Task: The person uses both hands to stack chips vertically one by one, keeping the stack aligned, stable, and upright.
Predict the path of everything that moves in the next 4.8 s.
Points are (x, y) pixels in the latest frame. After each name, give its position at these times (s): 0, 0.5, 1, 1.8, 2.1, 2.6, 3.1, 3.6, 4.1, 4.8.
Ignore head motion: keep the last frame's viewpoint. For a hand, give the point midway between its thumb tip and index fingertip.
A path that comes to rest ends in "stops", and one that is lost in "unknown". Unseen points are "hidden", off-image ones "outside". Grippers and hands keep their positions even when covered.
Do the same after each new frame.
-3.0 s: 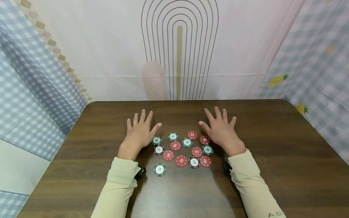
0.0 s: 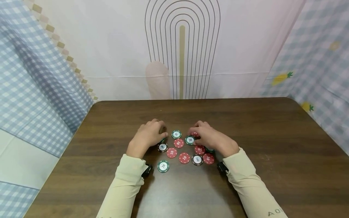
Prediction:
red poker chip: (179, 143) (179, 143) (180, 143) (180, 143) (180, 143) (179, 144) (178, 143) (182, 136) (187, 140) (187, 141)
left hand: (168, 131) (175, 134) (185, 143) (185, 145) (183, 145) (183, 145) (179, 147) (183, 138) (189, 140) (190, 140)

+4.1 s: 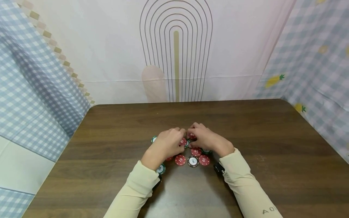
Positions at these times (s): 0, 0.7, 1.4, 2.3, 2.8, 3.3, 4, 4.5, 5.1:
left hand: (185, 141) (186, 141) (187, 140) (175, 134) (173, 131) (169, 131) (159, 142) stops

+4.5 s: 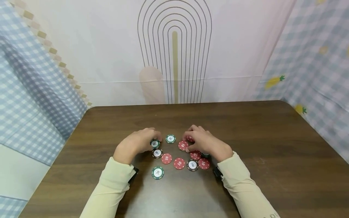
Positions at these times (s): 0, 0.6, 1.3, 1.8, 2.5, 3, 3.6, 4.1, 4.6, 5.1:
green poker chip: (155, 144) (155, 143) (156, 143) (157, 141) (161, 142) (164, 139) (174, 141) (178, 143) (184, 146) (184, 147)
left hand: (157, 146) (159, 146) (159, 145) (161, 144) (163, 144) (167, 141) (179, 138) (182, 140) (185, 143) (185, 143)

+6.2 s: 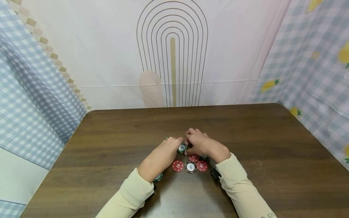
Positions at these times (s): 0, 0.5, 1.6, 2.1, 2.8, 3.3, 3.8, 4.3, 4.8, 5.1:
black poker chip: (156, 157) (156, 157) (156, 157) (156, 156) (158, 155) (159, 154) (160, 152) (161, 149) (165, 144) (169, 143)
left hand: (179, 147) (177, 145) (158, 150) (158, 157) (159, 157) (160, 158) (162, 155) (165, 152) (169, 148) (172, 146)

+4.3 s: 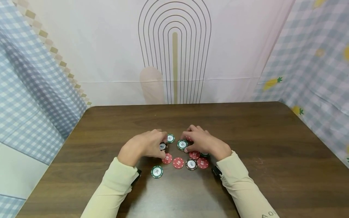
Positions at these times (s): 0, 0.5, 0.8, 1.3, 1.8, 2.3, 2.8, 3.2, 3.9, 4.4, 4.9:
black poker chip: (162, 147) (165, 142) (169, 140) (177, 145) (178, 145) (181, 144) stops
left hand: (166, 149) (169, 145) (173, 143) (180, 145) (181, 145) (181, 144) (182, 142) (182, 142) (173, 134) (171, 139) (171, 138)

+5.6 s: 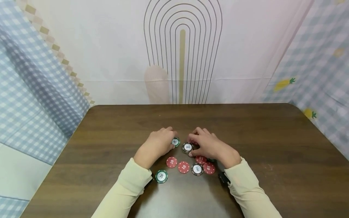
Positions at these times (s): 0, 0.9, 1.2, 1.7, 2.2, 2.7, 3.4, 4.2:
green poker chip: (175, 142) (172, 144) (171, 144) (175, 140) (182, 143) (186, 147) stops
left hand: (177, 142) (172, 147) (170, 148) (174, 142) (182, 143) (186, 149) (189, 148) (188, 147)

